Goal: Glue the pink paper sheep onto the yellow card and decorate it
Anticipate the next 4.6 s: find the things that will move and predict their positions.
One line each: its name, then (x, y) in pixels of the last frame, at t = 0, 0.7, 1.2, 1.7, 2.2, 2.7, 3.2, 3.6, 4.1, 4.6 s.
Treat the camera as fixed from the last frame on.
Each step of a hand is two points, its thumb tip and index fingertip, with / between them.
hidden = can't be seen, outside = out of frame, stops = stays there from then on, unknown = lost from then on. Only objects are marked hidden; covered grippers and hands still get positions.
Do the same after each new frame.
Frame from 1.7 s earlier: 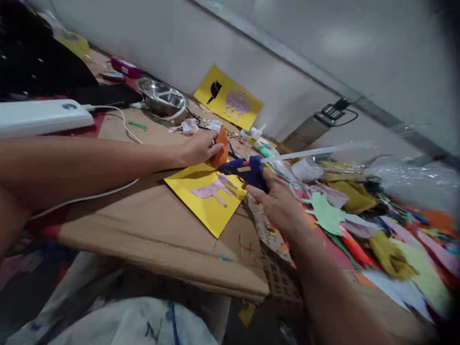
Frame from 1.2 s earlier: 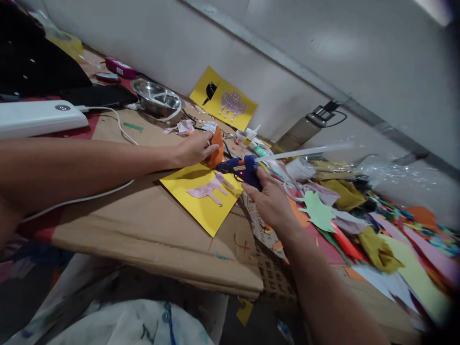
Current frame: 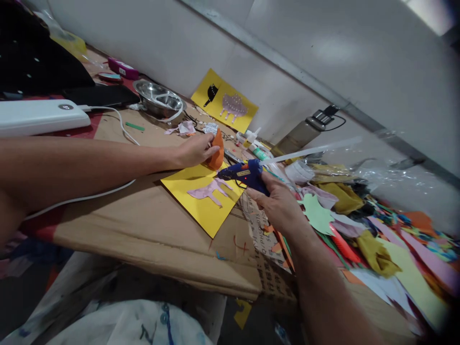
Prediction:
blue hot glue gun: (247, 173) (241, 171) (240, 173) (243, 173) (264, 167) (268, 166) (271, 164) (271, 162) (275, 162) (278, 161)
orange paper cutout: (218, 151) (218, 151) (218, 151) (220, 152) (219, 154) (217, 161) (210, 170) (209, 175) (206, 174) (206, 176)
left hand: (218, 149)/(214, 151) (217, 149)/(214, 149) (217, 149)/(214, 150) (219, 153)/(219, 152) (219, 156)/(219, 155) (214, 165)/(213, 165) (212, 173)/(212, 176) (212, 178)/(211, 180) (211, 179)/(212, 182) (211, 180)/(211, 184)
right hand: (246, 186)/(245, 178) (239, 185)/(237, 172) (239, 188)/(236, 175) (242, 188)/(239, 175) (260, 184)/(258, 169) (265, 184)/(262, 173) (269, 183)/(265, 173) (268, 182)/(264, 169) (272, 179)/(270, 170) (274, 178)/(271, 170)

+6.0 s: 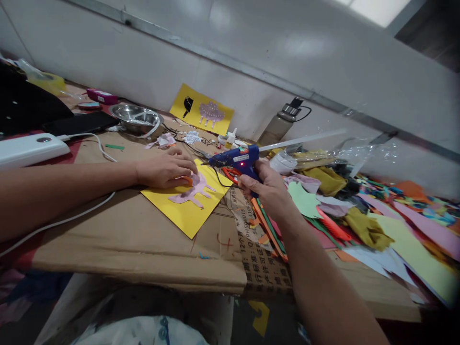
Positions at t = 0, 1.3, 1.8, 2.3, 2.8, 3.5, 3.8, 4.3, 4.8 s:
blue hot glue gun: (240, 157) (238, 158) (239, 158) (239, 159) (246, 159) (230, 173) (217, 176) (209, 175) (207, 176)
orange paper cutout: (185, 178) (186, 178) (187, 178) (187, 177) (195, 173) (194, 169) (194, 166) (194, 161) (194, 160)
left hand: (190, 183)/(194, 183) (189, 181)/(195, 179) (189, 183)/(193, 182) (190, 182)/(196, 181) (196, 177)/(196, 178) (193, 171)/(192, 172) (194, 168)/(194, 172) stops
right hand: (239, 175)/(238, 167) (238, 175)/(235, 165) (238, 175)/(237, 167) (238, 175)/(236, 165) (246, 176)/(244, 170) (232, 187)/(228, 171) (219, 191)/(215, 177) (210, 190)/(208, 183) (209, 191)/(208, 184)

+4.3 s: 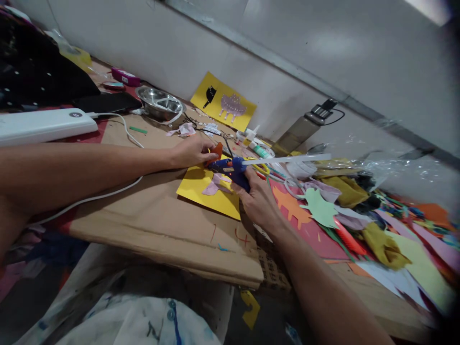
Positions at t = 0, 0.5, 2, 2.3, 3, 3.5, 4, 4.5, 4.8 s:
blue hot glue gun: (232, 169) (230, 169) (240, 171) stops
right hand: (232, 183)/(230, 176) (231, 184)/(230, 178) (240, 185)/(237, 173) (242, 187)/(239, 175) (242, 185)/(240, 173) (241, 186)/(238, 167) (242, 184)/(239, 165) (241, 184)/(238, 170) (240, 184)/(240, 169)

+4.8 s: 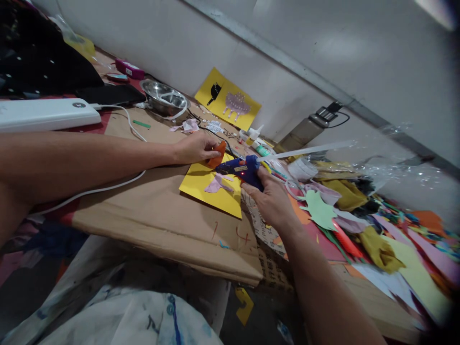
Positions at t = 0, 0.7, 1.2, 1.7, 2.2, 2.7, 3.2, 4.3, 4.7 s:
blue hot glue gun: (243, 168) (235, 165) (239, 170) (243, 170) (244, 171) (246, 170) (246, 170) (258, 165) (259, 163)
right hand: (243, 182)/(243, 168) (235, 179)/(233, 171) (240, 185)/(237, 174) (245, 184)/(243, 176) (246, 186)/(244, 175) (248, 186)/(245, 171) (246, 185)/(245, 172) (255, 181)/(255, 175) (256, 173)/(256, 173)

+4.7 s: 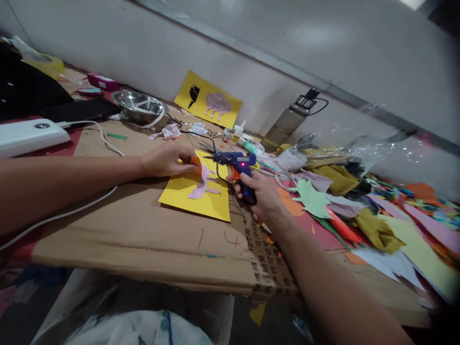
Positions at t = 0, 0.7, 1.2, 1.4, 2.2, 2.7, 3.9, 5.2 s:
blue hot glue gun: (240, 162) (242, 161) (243, 159) (243, 159) (244, 159) (246, 158) (246, 158) (247, 170)
orange paper cutout: (195, 165) (192, 171) (190, 176) (192, 174) (189, 175) (189, 177) (193, 173) (195, 176)
left hand: (198, 169)/(199, 170) (195, 177)/(197, 178) (194, 180)/(200, 184) (195, 178)/(199, 182) (196, 182)/(199, 185) (195, 182)/(198, 184) (198, 179)/(200, 181) (199, 175)/(199, 178)
right hand: (238, 173)/(239, 173) (239, 170)/(240, 172) (240, 170)/(240, 170) (240, 170)/(241, 169) (239, 171)/(242, 169) (241, 170)/(244, 168) (242, 171)/(244, 167) (245, 192)/(241, 173)

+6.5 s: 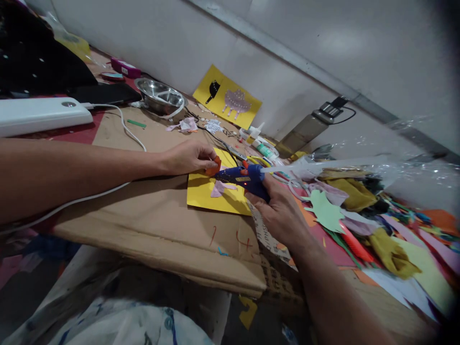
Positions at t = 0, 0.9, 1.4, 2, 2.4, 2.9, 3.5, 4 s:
right hand: (245, 192)/(242, 177) (252, 192)/(249, 185) (244, 191)/(239, 175) (243, 192)/(237, 174) (248, 193)/(242, 183) (253, 194)/(250, 187) (252, 193)/(248, 181) (250, 195)/(247, 186)

